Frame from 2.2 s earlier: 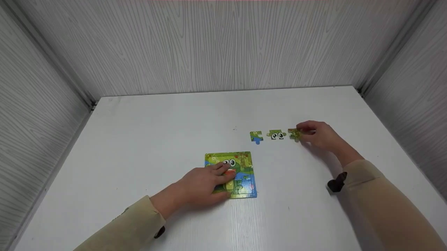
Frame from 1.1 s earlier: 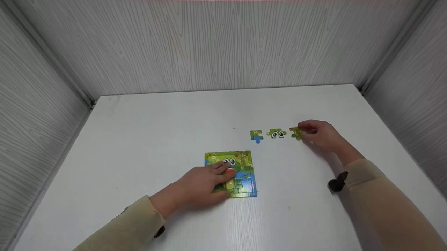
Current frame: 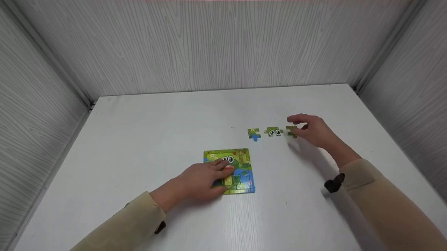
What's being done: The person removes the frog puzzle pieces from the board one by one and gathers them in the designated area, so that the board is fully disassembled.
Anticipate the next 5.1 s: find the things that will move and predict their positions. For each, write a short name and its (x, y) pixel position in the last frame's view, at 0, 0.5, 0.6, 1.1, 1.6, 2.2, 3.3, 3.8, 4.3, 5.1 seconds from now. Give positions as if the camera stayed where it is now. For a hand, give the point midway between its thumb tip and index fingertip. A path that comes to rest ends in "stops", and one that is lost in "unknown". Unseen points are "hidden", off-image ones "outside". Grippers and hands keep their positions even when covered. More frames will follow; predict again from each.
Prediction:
left hand: (228, 174) (223, 173) (218, 174) (209, 184) stops
right hand: (286, 122) (261, 132) (255, 135) (231, 150) (217, 165) stops

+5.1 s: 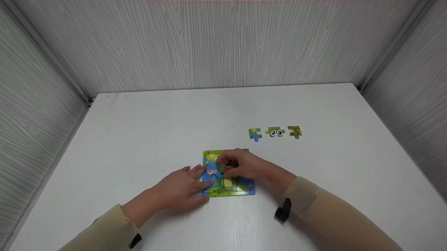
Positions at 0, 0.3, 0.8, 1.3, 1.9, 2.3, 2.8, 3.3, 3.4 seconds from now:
blue puzzle piece with pink flower: (213, 172) (213, 171) (213, 171) (213, 171) (214, 172) (213, 173) (214, 171) (220, 163) (224, 161)
right hand: (217, 167) (216, 165) (215, 168) (215, 170) (214, 169) (215, 169) (216, 166) (223, 157) (227, 154)

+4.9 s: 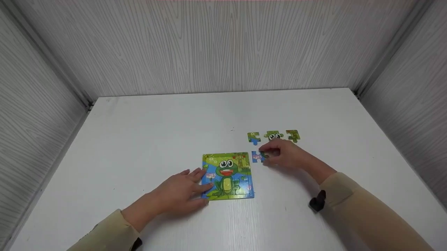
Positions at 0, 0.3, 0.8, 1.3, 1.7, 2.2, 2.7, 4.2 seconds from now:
right hand: (259, 153) (258, 153) (259, 152) (252, 148) (231, 159) (225, 167) stops

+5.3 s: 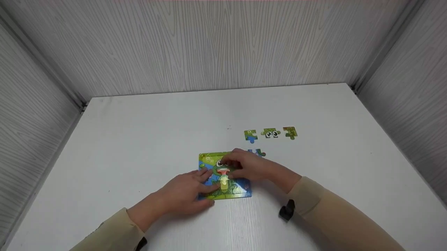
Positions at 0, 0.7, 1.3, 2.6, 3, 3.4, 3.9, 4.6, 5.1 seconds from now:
frog mouth puzzle piece: (223, 172) (223, 170) (224, 170) (224, 164) (236, 156) (251, 150) (266, 147) (278, 149) (278, 151)
right hand: (221, 167) (222, 166) (221, 166) (224, 157) (236, 149) (252, 145) (266, 144) (278, 145) (279, 148)

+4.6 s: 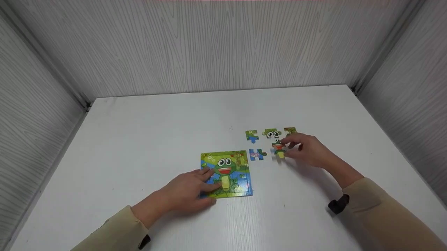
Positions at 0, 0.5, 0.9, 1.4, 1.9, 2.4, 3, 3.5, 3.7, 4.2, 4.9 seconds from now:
right hand: (279, 145) (279, 148) (278, 149) (278, 149) (278, 149) (278, 149) (276, 145) (256, 150) (246, 154) (234, 166) (233, 168)

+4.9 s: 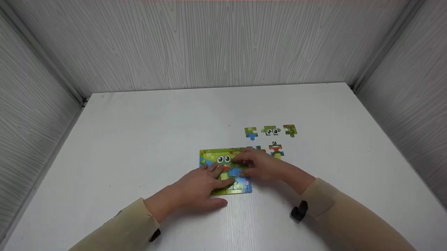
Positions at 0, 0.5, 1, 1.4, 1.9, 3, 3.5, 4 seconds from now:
blue and green edge puzzle piece: (238, 169) (238, 169) (238, 168) (238, 169) (238, 168) (238, 169) (244, 158) (263, 146)
right hand: (232, 165) (232, 165) (232, 165) (232, 166) (233, 165) (234, 165) (241, 153) (260, 144)

